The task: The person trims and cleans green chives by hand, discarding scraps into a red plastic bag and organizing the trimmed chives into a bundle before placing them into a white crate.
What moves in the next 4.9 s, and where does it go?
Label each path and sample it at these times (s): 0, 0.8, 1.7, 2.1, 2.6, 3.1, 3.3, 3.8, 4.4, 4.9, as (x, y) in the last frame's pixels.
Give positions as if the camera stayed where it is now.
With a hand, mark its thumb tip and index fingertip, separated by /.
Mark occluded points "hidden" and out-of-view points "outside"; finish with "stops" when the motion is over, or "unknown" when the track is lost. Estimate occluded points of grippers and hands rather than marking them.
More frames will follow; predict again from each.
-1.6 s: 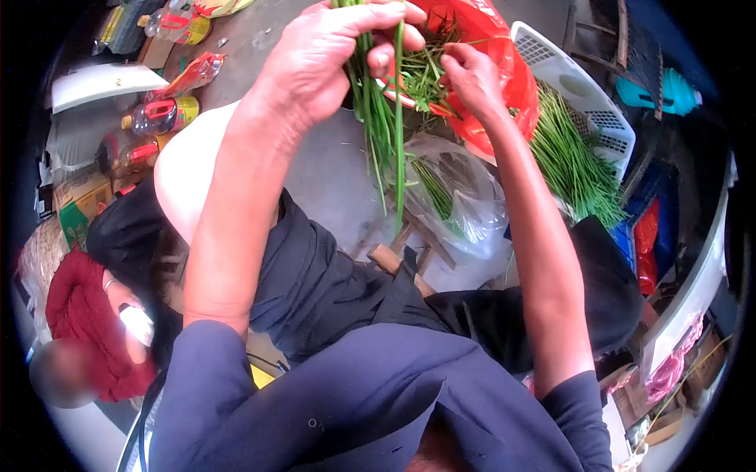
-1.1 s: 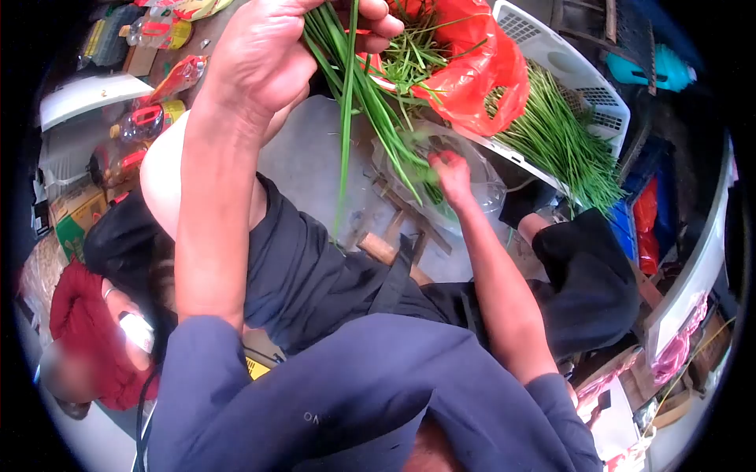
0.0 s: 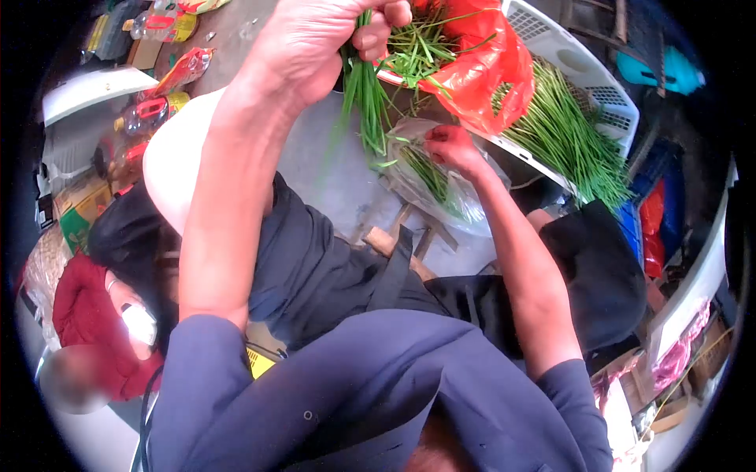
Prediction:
bundle of trimmed green chives: (360, 65) (427, 189) (423, 165) (419, 161) (416, 155) (410, 141) (420, 135) (375, 82) (372, 61) (372, 93)
single chive stalk: hidden (447, 225) (435, 200) (433, 199) (419, 189) (410, 189) (411, 183) hidden hidden hidden
left hand: outside (484, 201)/(478, 187) (477, 160)/(472, 158) (473, 152)/(466, 150) (474, 154)/(469, 158) (463, 136)/(458, 142) (468, 111)/(468, 120) (419, 37)/(419, 40) (415, 36)/(416, 40) (423, 51)/(420, 55)
right hand: (426, 142)/(427, 141) (501, 139)/(491, 138) (484, 127)/(481, 136) (516, 120)/(500, 124) (490, 120)/(485, 132) (519, 114)/(498, 126) (466, 132)/(462, 145) (431, 158)/(433, 159) (422, 158)/(423, 152) (435, 158)/(434, 158)

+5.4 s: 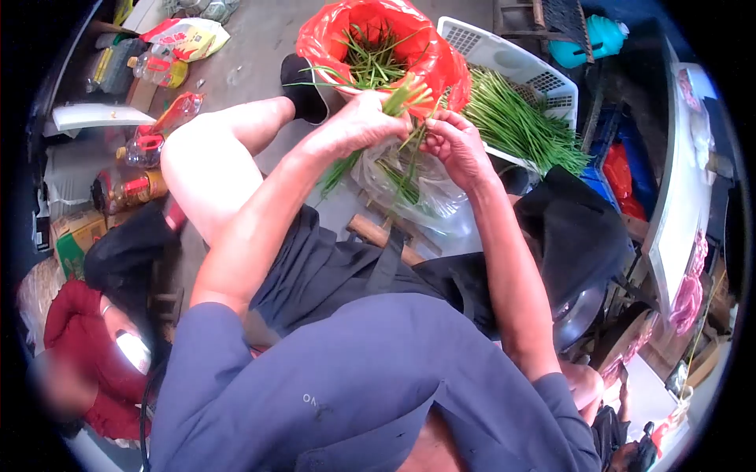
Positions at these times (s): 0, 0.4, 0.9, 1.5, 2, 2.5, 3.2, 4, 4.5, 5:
bundle of trimmed green chives: (367, 132) (378, 139) (377, 137) (375, 139) (378, 141) (379, 141) (367, 140) (345, 122) (333, 101) (334, 84)
single chive stalk: (415, 153) (399, 160) (399, 156) (389, 154) (393, 149) (393, 149) (379, 156) (359, 144) (352, 108) (350, 83)
left hand: (411, 130)/(408, 129) (420, 131)/(414, 127) (415, 127)/(411, 126) (408, 131)/(406, 132) (411, 124)/(410, 125) (415, 125)/(412, 129) (404, 120)/(404, 125) (383, 97)/(382, 105) (360, 71)/(367, 79) (356, 55)/(364, 62)
right hand: (430, 120)/(431, 119) (422, 119)/(420, 119) (422, 119)/(417, 119) (445, 112)/(441, 112) (432, 108)/(428, 109) (422, 111)/(414, 117) (437, 90)/(430, 94) (400, 62)/(400, 69) (400, 43)/(402, 35) (443, 72)/(439, 74)

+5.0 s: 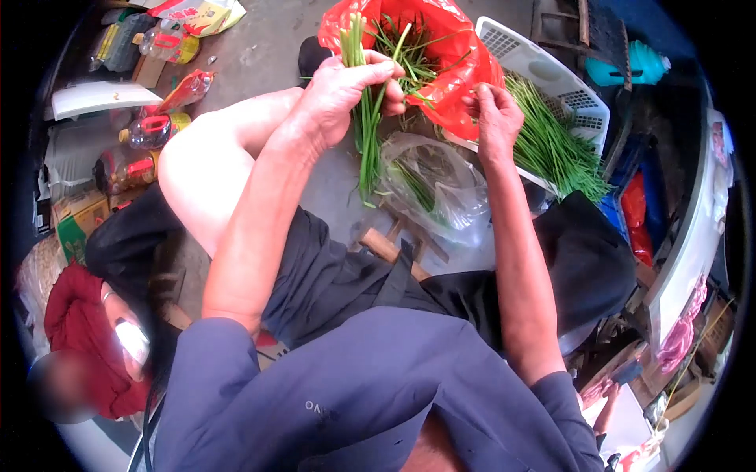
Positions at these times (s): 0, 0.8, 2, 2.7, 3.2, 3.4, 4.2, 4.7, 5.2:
bundle of trimmed green chives: (361, 97) (362, 87) (373, 111) (414, 153) (372, 109) (378, 109) (318, 74) (290, 75) (316, 83)
single chive stalk: hidden hidden (426, 174) (448, 156) (434, 144) (434, 138) hidden hidden hidden
left hand: (392, 66)/(400, 73) (391, 63)/(397, 62) (410, 86)/(411, 84) (460, 135)/(451, 135) (399, 57)/(395, 67) (405, 57)/(401, 66) (303, 8)/(320, 12) (285, 14)/(298, 7) (314, 28)/(320, 13)
right hand: (482, 87)/(476, 86) (407, 175)/(410, 173) (421, 165)/(426, 167) (494, 113)/(475, 116) (447, 144)/(435, 145) (439, 148)/(433, 145) (465, 92)/(466, 95) (418, 55)/(426, 56) (437, 162)/(437, 170)

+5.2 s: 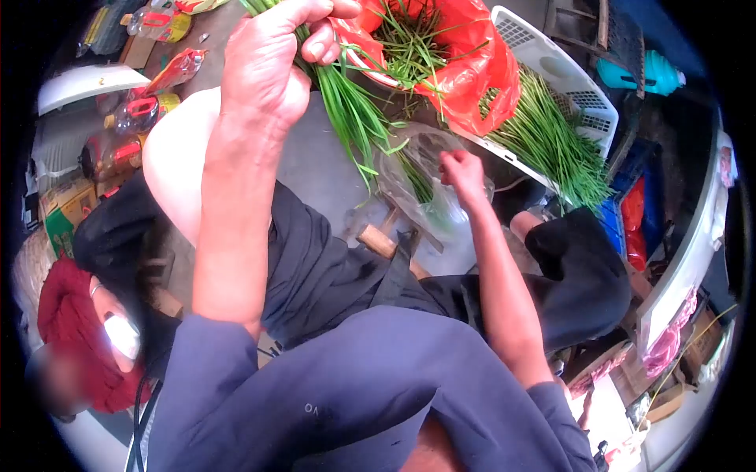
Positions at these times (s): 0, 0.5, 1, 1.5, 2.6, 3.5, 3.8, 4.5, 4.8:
bundle of trimmed green chives: (319, 71) (329, 44) (343, 48) (357, 52) (364, 150) (366, 142) (372, 185) (395, 162) (367, 144)
small bunch of untrimmed chives: (418, 181) (418, 181) (407, 174) (417, 169) (447, 184) (436, 187) (441, 182) (419, 180) (421, 183)
clear plastic bag: (433, 186) (433, 186) (433, 186) (433, 186) (414, 175) (421, 190) (410, 183) (431, 220) (431, 220)
left hand: (321, 6)/outside (349, 13)/(362, 4) (367, 18)/(374, 14) (386, 20)/(392, 17) (388, 152)/(388, 143) (403, 131)/(394, 123) (388, 191)/(382, 190) (441, 163)/(441, 164) (413, 114)/(421, 105)
right hand: (441, 154)/(440, 162) (398, 170)/(403, 162) (400, 174)/(411, 157) (415, 166)/(418, 159) (439, 174)/(442, 165) (428, 176)/(433, 170) (432, 173)/(438, 167) (407, 172)/(413, 176) (412, 169)/(420, 172)

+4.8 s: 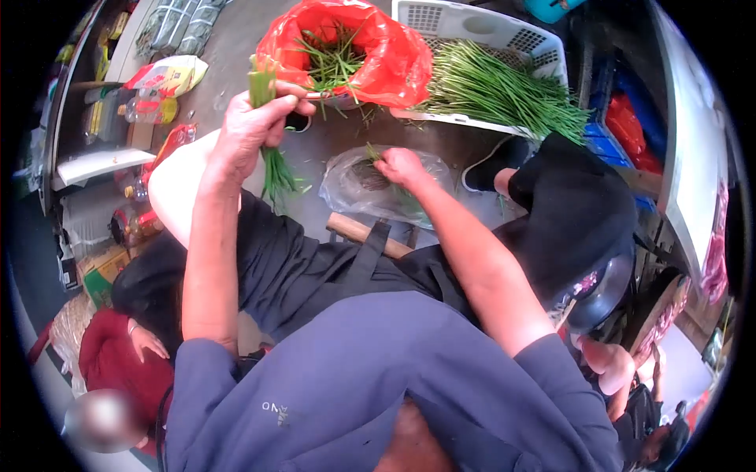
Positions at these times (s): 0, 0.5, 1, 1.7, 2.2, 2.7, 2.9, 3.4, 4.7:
bundle of trimmed green chives: (269, 132) (269, 153) (299, 162) (328, 159) (334, 160) (332, 160) (331, 160) (323, 157) (325, 159)
small bunch of untrimmed chives: (392, 176) (378, 179) (373, 174) stops
single chive stalk: hidden hidden (383, 171) (367, 153) (360, 160) (352, 160) (351, 160) (343, 148) (346, 153)
left hand: (290, 99)/(300, 92) (286, 114)/(295, 108) (319, 121)/(323, 116) (359, 140)/(362, 139) (365, 134)/(365, 136) (357, 132)/(361, 134) (357, 134)/(359, 138) (344, 125)/(349, 129) (342, 125)/(349, 130)
right hand: (376, 164)/(387, 166) (368, 180)/(377, 170) (373, 154)/(381, 159) (381, 103)/(369, 125) (375, 99)/(367, 115) (364, 120)/(365, 126) (372, 117)/(374, 123) (358, 32)/(359, 30) (353, 98)/(350, 109)

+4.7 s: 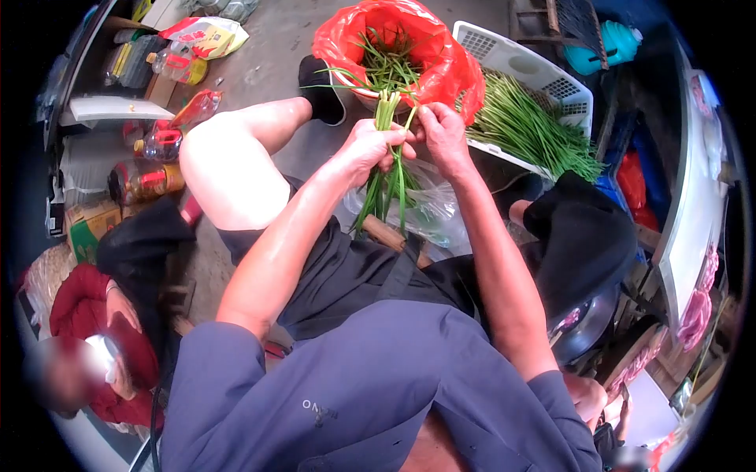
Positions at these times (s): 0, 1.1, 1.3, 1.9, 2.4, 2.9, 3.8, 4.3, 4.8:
bundle of trimmed green chives: (379, 159) (374, 158) (374, 160) (342, 114) (381, 158) stops
single chive stalk: (399, 159) (390, 157) (391, 159) (416, 148) (402, 160) (398, 158) (394, 161) stops
left hand: (405, 131)/(409, 138) (395, 124)/(398, 127) (395, 122)/(397, 126) (370, 96)/(370, 95) (418, 129)/(414, 131) (416, 137)/(411, 139) (407, 124)/(410, 129) stops
right hand: (418, 109)/(411, 118) (393, 125)/(394, 121) (389, 141)/(391, 132) (462, 103)/(458, 108) (423, 120)/(421, 126) (435, 123)/(435, 130) (412, 116)/(408, 122) (420, 114)/(414, 120) (413, 122)/(410, 130)

